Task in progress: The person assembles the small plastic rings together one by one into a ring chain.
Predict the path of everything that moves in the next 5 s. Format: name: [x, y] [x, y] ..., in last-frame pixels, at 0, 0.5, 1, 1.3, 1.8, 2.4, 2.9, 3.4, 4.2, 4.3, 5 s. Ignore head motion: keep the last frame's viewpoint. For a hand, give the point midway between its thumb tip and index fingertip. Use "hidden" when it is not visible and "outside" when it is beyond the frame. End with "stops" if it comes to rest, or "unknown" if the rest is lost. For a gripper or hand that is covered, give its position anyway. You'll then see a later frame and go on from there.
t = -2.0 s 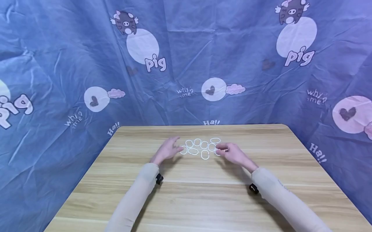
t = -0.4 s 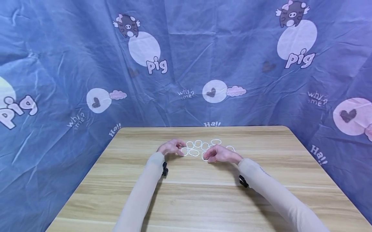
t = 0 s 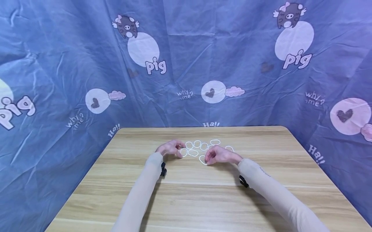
white plastic oval ring: [184, 153] [184, 153] [184, 153] [183, 153] [183, 151] [182, 155] [185, 160] [190, 159] [193, 157] [195, 157] [198, 157]
left hand: [187, 154] [187, 154] [187, 155] [186, 156] [187, 153] [184, 157] [188, 160] [193, 159] [197, 155] [198, 155] [201, 154]

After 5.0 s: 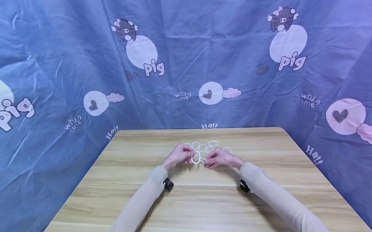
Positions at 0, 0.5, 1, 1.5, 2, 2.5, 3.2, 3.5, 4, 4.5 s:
white plastic oval ring: [196, 157] [197, 158] [198, 160] [198, 161] [197, 160] [196, 160] [193, 167] [189, 167] [188, 169] [189, 170]
white plastic oval ring: [202, 160] [202, 161] [202, 162] [201, 163] [202, 164] [202, 164] [201, 167] [198, 165] stops
left hand: [199, 155] [202, 156] [203, 158] [203, 158] [202, 157] [200, 159] [197, 166] [190, 170] [188, 169] [198, 169]

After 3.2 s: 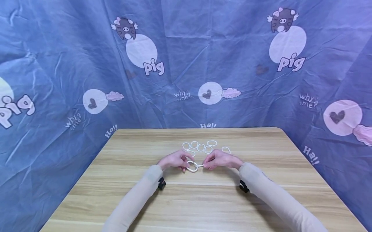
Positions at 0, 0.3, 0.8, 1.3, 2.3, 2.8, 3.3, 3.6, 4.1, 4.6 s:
white plastic oval ring: [192, 166] [188, 166] [187, 168] [188, 169] [180, 170] stops
white plastic oval ring: [200, 166] [197, 165] [194, 165] [195, 165] [188, 164] [188, 165] stops
white plastic oval ring: [191, 153] [191, 153] [191, 153] [191, 153] [191, 153] [188, 153] [192, 158] [193, 160] [197, 162] [197, 163]
left hand: [196, 166] [189, 170] [187, 168] [197, 168] [188, 167] stops
right hand: [208, 168] [205, 166] [201, 165] [202, 165] [198, 160] [195, 158] [199, 163] [201, 166] [205, 168] [205, 168]

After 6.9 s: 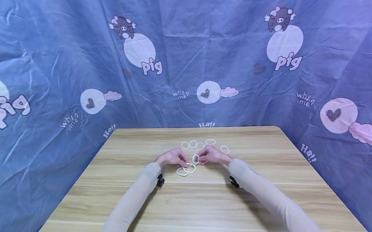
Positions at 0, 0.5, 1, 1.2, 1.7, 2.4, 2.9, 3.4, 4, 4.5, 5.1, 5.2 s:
white plastic oval ring: [196, 159] [192, 160] [193, 162] [195, 163] [197, 165] [196, 166] [196, 166] [200, 168] [197, 170] [203, 170] [194, 169] [192, 168]
left hand: [191, 168] [192, 168] [192, 167] [192, 168] [191, 169] [193, 169] [196, 169] [200, 169] [198, 170] [204, 170] [195, 170] [193, 169]
right hand: [201, 161] [197, 162] [198, 164] [200, 165] [204, 167] [206, 166] [212, 161] [214, 159] [215, 158] [216, 157] [217, 155] [218, 154]

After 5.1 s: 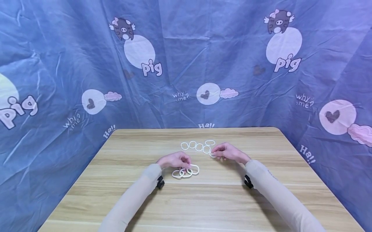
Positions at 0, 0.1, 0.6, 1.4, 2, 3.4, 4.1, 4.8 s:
white plastic oval ring: [178, 174] [176, 174] [176, 174] [179, 168] [179, 167] [179, 167] [179, 166] [176, 168]
white plastic oval ring: [186, 173] [184, 172] [181, 169] [183, 163] [184, 163] [185, 163] [184, 163] [182, 165]
white plastic oval ring: [193, 169] [192, 169] [189, 166] [191, 160] [192, 160] [192, 161] [191, 162] [188, 167]
white plastic oval ring: [214, 154] [214, 154] [214, 154] [215, 154] [215, 153] [215, 154] [207, 156] [206, 158]
left hand: [194, 170] [192, 170] [189, 168] [191, 161] [192, 162] [193, 159] [192, 160] [192, 164]

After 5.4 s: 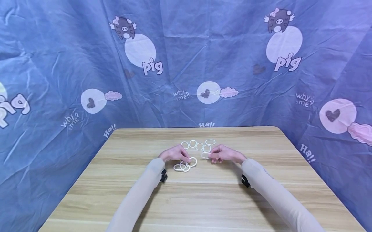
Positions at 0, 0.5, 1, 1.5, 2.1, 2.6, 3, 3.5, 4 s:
white plastic oval ring: [180, 168] [182, 168] [182, 168] [184, 168] [185, 168] [185, 168] [185, 168] [185, 170] [188, 168]
white plastic oval ring: [185, 166] [188, 166] [188, 166] [189, 166] [190, 165] [190, 165] [189, 166] [190, 167] [194, 164]
white plastic oval ring: [191, 162] [193, 159] [193, 159] [193, 159] [194, 159] [194, 159] [195, 161] [197, 164] [202, 163]
white plastic oval ring: [206, 157] [206, 160] [205, 162] [201, 164] [200, 164] [200, 164] [199, 163] [205, 160] [210, 159]
left hand: [193, 163] [193, 162] [193, 162] [194, 162] [194, 162] [195, 162] [195, 164] [194, 169] [190, 171]
right hand: [213, 159] [214, 161] [211, 161] [205, 163] [203, 163] [203, 163] [202, 163] [210, 160] [216, 159]

